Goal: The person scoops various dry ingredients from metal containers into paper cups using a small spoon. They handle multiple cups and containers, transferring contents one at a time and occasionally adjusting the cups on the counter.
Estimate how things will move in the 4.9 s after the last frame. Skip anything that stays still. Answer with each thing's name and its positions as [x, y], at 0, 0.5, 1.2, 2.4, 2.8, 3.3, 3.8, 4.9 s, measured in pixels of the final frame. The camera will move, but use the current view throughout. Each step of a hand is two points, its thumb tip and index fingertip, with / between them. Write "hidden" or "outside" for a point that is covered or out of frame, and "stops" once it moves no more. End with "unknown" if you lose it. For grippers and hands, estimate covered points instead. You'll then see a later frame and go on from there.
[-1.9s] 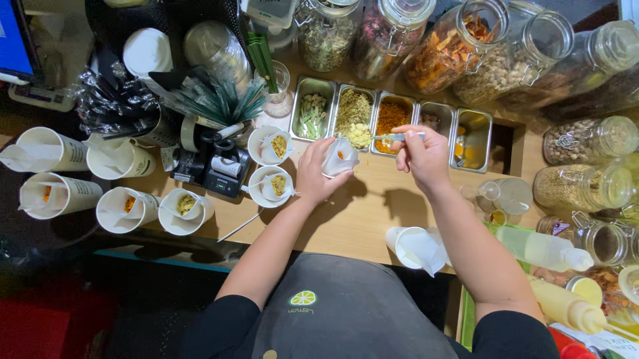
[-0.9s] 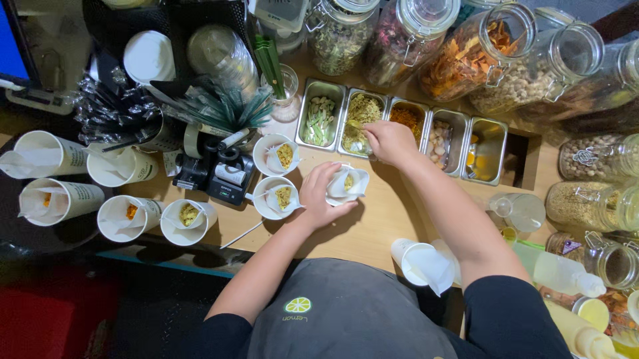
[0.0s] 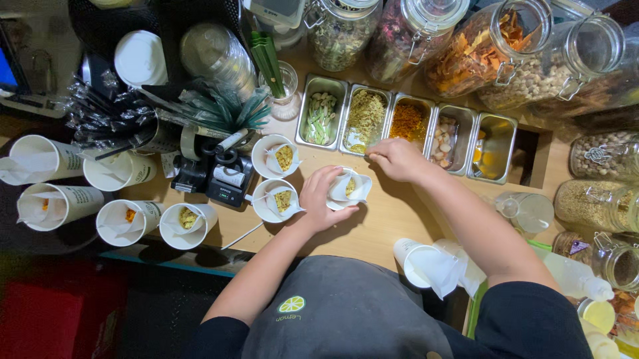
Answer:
small metal measuring spoon: [367, 152] [392, 123] [367, 200] [426, 121] [405, 122] [428, 102] [438, 126] [422, 136]
white paper cup with filter bag: [346, 189] [346, 188] [349, 193] [248, 246] [233, 239] outside outside outside
left hand: [355, 208]/[340, 170] [355, 204]/[341, 168] [358, 204]/[340, 166] [273, 247]/[229, 229] [262, 238]/[210, 219] outside outside outside
right hand: [371, 151]/[367, 150] [408, 110]/[396, 113] [391, 214]/[373, 206] [454, 117]/[442, 117] [434, 118]/[425, 118] [459, 102]/[448, 104] [473, 131]/[459, 131] [455, 143]/[444, 142]

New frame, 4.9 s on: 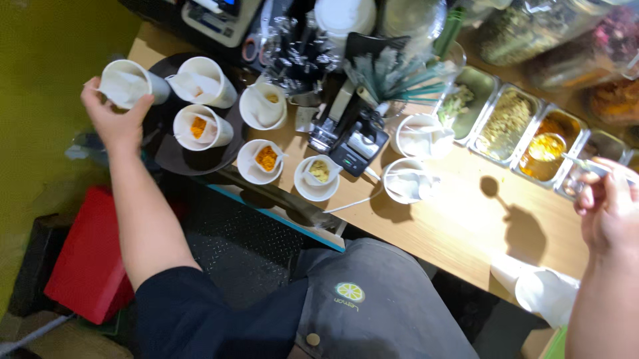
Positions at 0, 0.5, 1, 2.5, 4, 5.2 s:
small metal measuring spoon: [571, 159] [572, 153] [635, 183] [544, 138] hidden [543, 179]
white paper cup with filter bag: [532, 286] [532, 286] [532, 286] [405, 236] [456, 199] [456, 199]
left hand: [155, 88]/[93, 59] [109, 142]/[92, 140] [456, 317]/[475, 281] [406, 276]/[399, 209] [163, 85]/[101, 60] unknown
right hand: [614, 175]/[599, 172] [614, 170]/[598, 165] outside [533, 138]/[533, 130] [510, 129]/[513, 125] [549, 181]/[547, 174]

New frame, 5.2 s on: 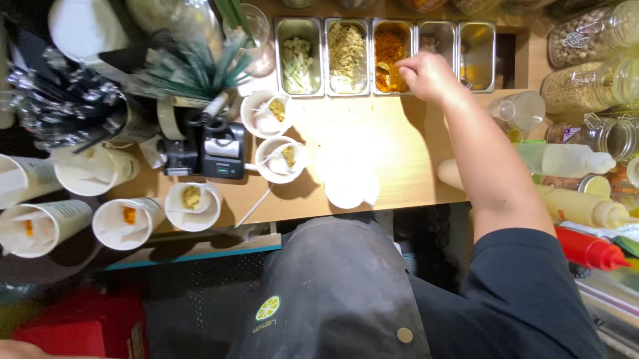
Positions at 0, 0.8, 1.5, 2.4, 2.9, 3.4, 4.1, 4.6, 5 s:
small metal measuring spoon: [395, 70] [392, 52] [397, 64] [411, 69] [386, 101] [417, 36] [402, 67] [404, 48] [408, 49]
white paper cup with filter bag: [349, 183] [335, 175] [345, 152] [346, 110] [349, 107] [352, 112] [351, 116] [351, 113] [351, 102]
right hand: [400, 69]/[396, 64] [393, 51]/[387, 51] [390, 53]/[388, 61] [440, 53]/[423, 57] [411, 106]/[394, 103] [431, 51]/[420, 46] [408, 61]/[402, 67] [418, 26]/[408, 35] [441, 27]/[425, 34]

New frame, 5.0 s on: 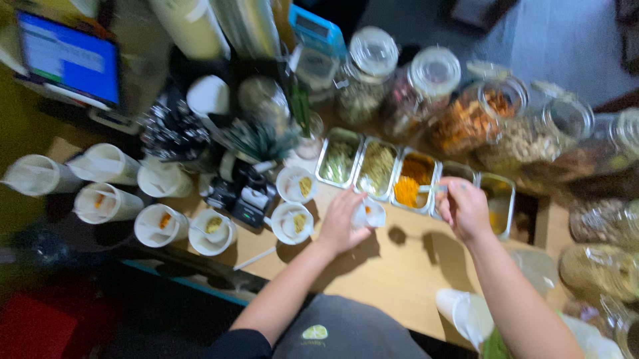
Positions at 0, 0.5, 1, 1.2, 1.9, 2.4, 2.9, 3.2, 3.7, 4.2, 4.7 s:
small metal measuring spoon: [423, 189] [398, 202] [378, 212] [376, 212] [379, 203] [393, 208] [390, 222] [392, 221] [393, 217] [390, 219] [387, 219]
white paper cup with filter bag: [367, 214] [364, 208] [364, 207] [362, 208] [350, 204] [352, 211] stops
left hand: [372, 229]/[364, 194] [371, 221]/[361, 187] [372, 220]/[361, 184] [371, 221]/[361, 183] [361, 250]/[341, 197] [128, 111]/[91, 78] [151, 82]/[126, 45] [145, 83]/[117, 41] [97, 88]/[70, 65] [100, 79]/[73, 51] [102, 88]/[78, 62]
right hand: [453, 182]/[440, 184] [423, 198]/[411, 196] [389, 227]/[377, 216] [394, 226]/[377, 215] [394, 213]/[382, 205] [401, 214]/[397, 204] [395, 228]/[394, 222] [398, 228]/[397, 222] [398, 224]/[397, 217] [395, 224]/[394, 218] [391, 226]/[392, 219]

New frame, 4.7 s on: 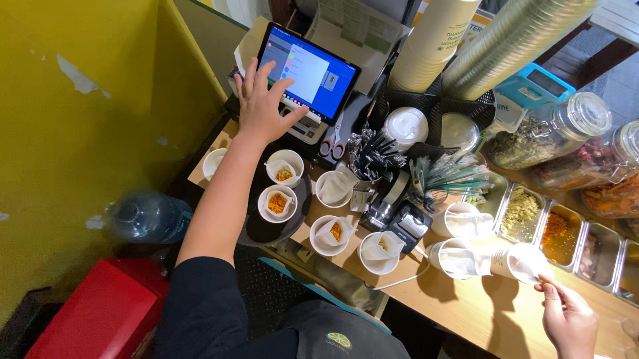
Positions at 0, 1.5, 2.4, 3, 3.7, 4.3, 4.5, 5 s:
small metal measuring spoon: [539, 277] [536, 276] [532, 275] [537, 293] [546, 289] [586, 252] [558, 260] [552, 259]
white paper cup with filter bag: [520, 262] [520, 262] [520, 262] [520, 262] [520, 262] [521, 280] [525, 279] [527, 280]
left hand: [306, 110]/[292, 84] [338, 125]/[330, 95] [322, 136]/[313, 112] outside [523, 326]/[516, 281] [518, 297]/[517, 256] [517, 301]/[519, 260] [520, 308]/[516, 265]
right hand: [547, 285]/[544, 278] [545, 285]/[541, 278] [543, 283]/[539, 277] [549, 304]/[545, 295] [564, 298]/[553, 287] [593, 271]/[581, 261] [563, 267]/[553, 260] [561, 253]/[551, 253]

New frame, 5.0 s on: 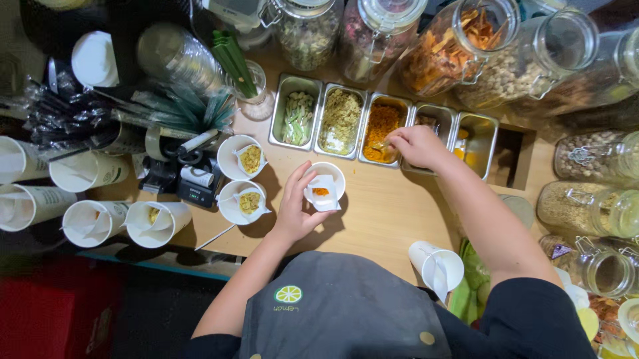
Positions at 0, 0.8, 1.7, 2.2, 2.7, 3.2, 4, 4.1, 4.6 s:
small metal measuring spoon: [385, 147] [382, 150] [378, 164] [342, 191] [362, 136] [338, 133] [339, 143] [342, 139] [374, 143]
left hand: [333, 212]/[314, 172] [307, 187]/[313, 181] [323, 175]/[323, 169] [318, 183]/[317, 171] [330, 204]/[329, 198] [330, 209]/[326, 201] [325, 208]/[325, 201] [325, 206]/[326, 197] [329, 200]/[329, 194]
right hand: [390, 138]/[387, 140] [387, 141]/[384, 141] [404, 151]/[392, 154] [368, 205]/[349, 199] [383, 143]/[372, 138] [348, 133]/[343, 130] [346, 144]/[342, 145] [351, 130]/[345, 132] [404, 132]/[390, 134]

